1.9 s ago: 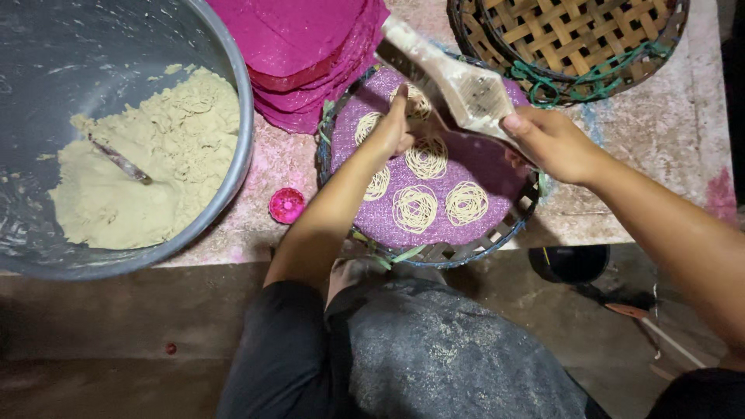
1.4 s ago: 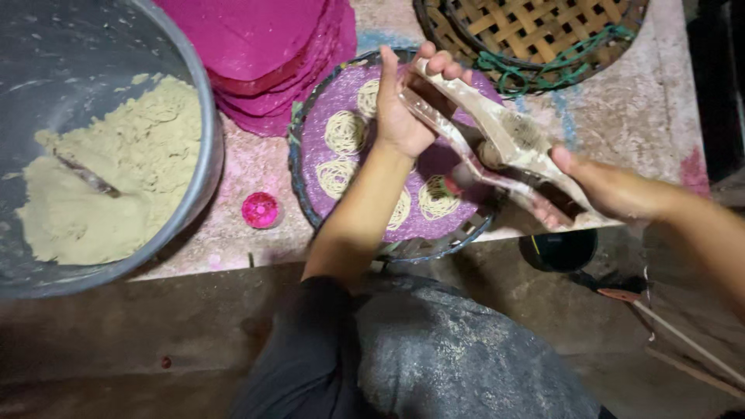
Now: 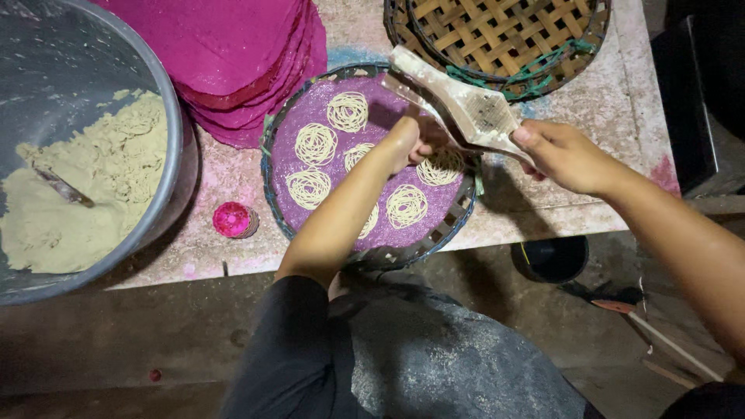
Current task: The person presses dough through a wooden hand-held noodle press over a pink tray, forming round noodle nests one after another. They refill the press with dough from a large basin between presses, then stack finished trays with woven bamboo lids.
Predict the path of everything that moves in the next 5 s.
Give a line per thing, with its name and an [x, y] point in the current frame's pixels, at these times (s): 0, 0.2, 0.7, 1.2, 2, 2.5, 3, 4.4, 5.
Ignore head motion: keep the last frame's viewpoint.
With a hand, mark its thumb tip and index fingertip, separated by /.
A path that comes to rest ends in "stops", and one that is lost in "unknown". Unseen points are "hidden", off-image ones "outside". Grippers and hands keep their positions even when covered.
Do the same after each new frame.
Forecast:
wooden noodle press: [480, 116] [486, 106] [434, 98] [420, 87] [436, 74] [301, 118] [123, 270] outside outside
thin wooden dough spatula: [63, 187] [63, 187] [63, 187] [63, 187] [63, 187] [63, 187] [63, 187] [69, 153] outside
left hand: [417, 97]/[444, 123] [416, 108]/[425, 112] [308, 29]/[345, 49] [307, 28]/[340, 49] [373, 59]/[408, 87] [321, 135]/[324, 98] [65, 270]/[104, 239] outside outside
right hand: [519, 133]/[524, 162] [523, 128]/[528, 154] [470, 105]/[482, 143] [457, 94]/[470, 122] [472, 89]/[479, 111] [363, 164]/[366, 102] [145, 267]/[197, 241] [99, 162]/[106, 160] outside

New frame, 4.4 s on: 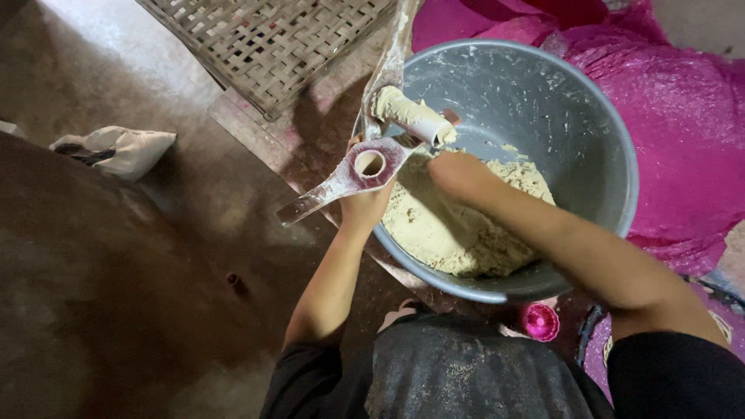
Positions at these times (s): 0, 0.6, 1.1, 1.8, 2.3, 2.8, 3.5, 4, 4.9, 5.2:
wooden noodle press: [375, 145] [410, 159] [434, 164] [418, 139] [442, 160] [448, 187] [414, 141] [460, 161] [538, 245] [674, 361]
thin wooden dough spatula: [428, 151] [534, 201] [524, 179] [502, 223] [542, 220] [540, 229] [473, 201] hidden hidden [457, 191]
left hand: [398, 163]/[382, 146] [422, 185]/[409, 143] [462, 189]/[449, 159] [435, 167]/[424, 125] [446, 184]/[425, 126] [460, 212]/[458, 167] [424, 164]/[415, 125] [444, 202]/[458, 198] [513, 266]/[540, 227] [608, 311]/[644, 282]
right hand: [447, 177]/[447, 176] [554, 222]/[529, 196] [581, 226]/[563, 185] [527, 247]/[512, 216] [561, 237]/[547, 218] [622, 272]/[598, 246] [490, 223]/[483, 194] [542, 168]/[556, 105] [603, 336]/[606, 233] outside/[644, 392]

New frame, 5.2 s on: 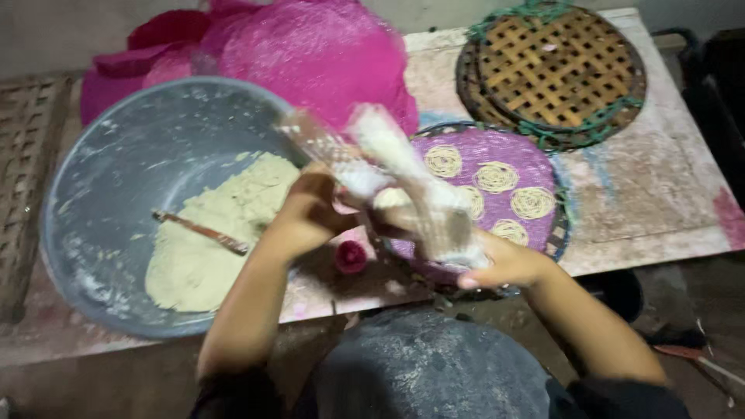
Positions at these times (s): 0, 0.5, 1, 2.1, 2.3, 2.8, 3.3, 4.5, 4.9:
wooden noodle press: [419, 207] [665, 277] [615, 204] [586, 194] [590, 199] [529, 254] [493, 234] [486, 220] [527, 208]
round woven tray with purple liner: [480, 204] [462, 209] [481, 204] [487, 209] stops
left hand: [360, 215]/[360, 177] [419, 132]/[426, 121] [394, 219]/[383, 198] [443, 265]/[450, 244] [448, 262]/[460, 239] [426, 202]/[457, 166] [389, 184]/[407, 179] [409, 222]/[428, 221] [421, 270]/[427, 244]
right hand: [471, 287]/[437, 237] [618, 338]/[628, 293] [584, 271]/[569, 221] [590, 267]/[554, 218] [596, 275]/[559, 226] [579, 265]/[529, 286] [545, 250]/[533, 270] [532, 238]/[510, 240] [579, 239]/[525, 238]

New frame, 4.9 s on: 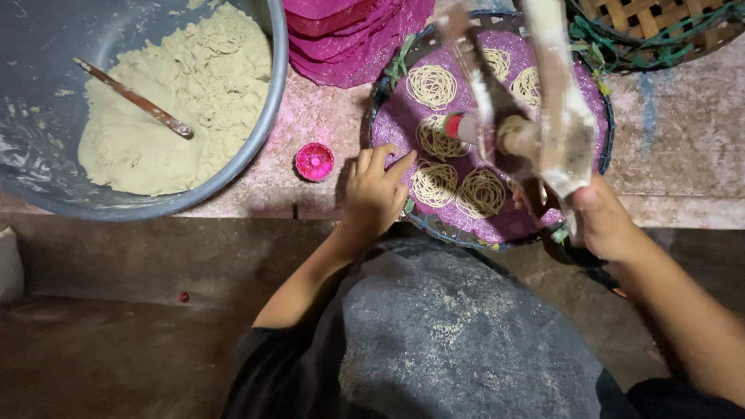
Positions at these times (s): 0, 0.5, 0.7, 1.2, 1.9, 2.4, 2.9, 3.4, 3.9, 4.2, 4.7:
wooden noodle press: [541, 137] [615, 160] [630, 166] [692, 214] [700, 204] [521, 180] [499, 151] [496, 138] [487, 124] [517, 115] [462, 92]
round pink liner sheet: [332, 9] [332, 9] outside outside [496, 124] [501, 132] stops
left hand: [399, 185]/[412, 157] [377, 104]/[385, 75] outside outside [479, 236]/[501, 209] [384, 74]/[464, 44] [367, 56]/[398, 65] [366, 47]/[400, 56] [417, 104]/[440, 121] [411, 159]/[418, 116] [310, 7]/[354, 25]
right hand: [589, 191]/[527, 173] [648, 220]/[568, 177] [650, 227]/[570, 176] [693, 278]/[628, 217] [702, 274]/[634, 214] [576, 192]/[531, 221] [538, 171]/[531, 197] [538, 162]/[534, 181] [528, 152]/[520, 161] [560, 145]/[538, 163] [513, 111]/[508, 134]

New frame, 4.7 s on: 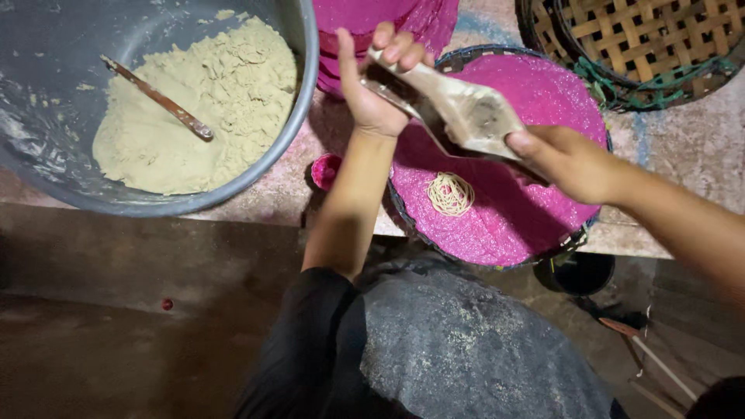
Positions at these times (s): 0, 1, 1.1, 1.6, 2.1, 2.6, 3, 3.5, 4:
wooden noodle press: [471, 119] [473, 94] [473, 95] [499, 103] [493, 81] [501, 82] [515, 66] [503, 68] [531, 34]
left hand: [338, 31]/[378, 50] [372, 20]/[417, 31] [402, 47]/[437, 67] [404, 82]/[425, 70] outside/[425, 10] outside/[431, 11] outside/[477, 8] [443, 23]/[466, 59] [430, 90]/[431, 46]
right hand: [517, 139]/[510, 161] [512, 112]/[508, 133] [513, 113]/[506, 133] [541, 122]/[520, 154] [532, 99]/[528, 128] [541, 95]/[537, 124] [553, 83]/[551, 115] [538, 86]/[532, 116] [550, 85]/[542, 83]

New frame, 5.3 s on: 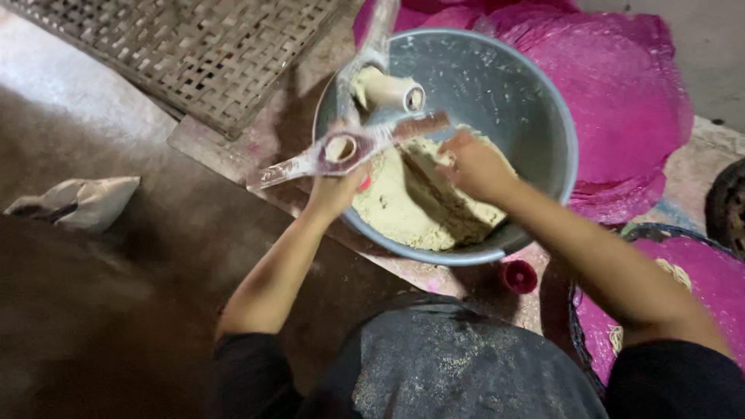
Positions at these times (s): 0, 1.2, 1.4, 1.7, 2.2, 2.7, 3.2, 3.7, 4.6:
wooden noodle press: [352, 128] [351, 127] [398, 155] [415, 162] [386, 141] [415, 156] [401, 150] [375, 108] [405, 157]
thin wooden dough spatula: [435, 155] [477, 168] [492, 146] [484, 148] [467, 153] [458, 158] [449, 163] [465, 157] [460, 173]
left hand: [373, 159]/[371, 151] [365, 136]/[346, 106] [410, 178]/[407, 135] [426, 181]/[424, 150] [407, 161]/[403, 132] [427, 175]/[424, 142] [411, 161]/[410, 124] [392, 132]/[381, 96] [420, 185]/[415, 142]
right hand: [443, 166]/[442, 146] [495, 172]/[482, 176] [507, 152]/[496, 153] [486, 178]/[466, 167] [520, 166]/[498, 151] [471, 166]/[459, 158] [500, 180]/[487, 165] [475, 185]/[466, 157] [499, 187]/[491, 174]

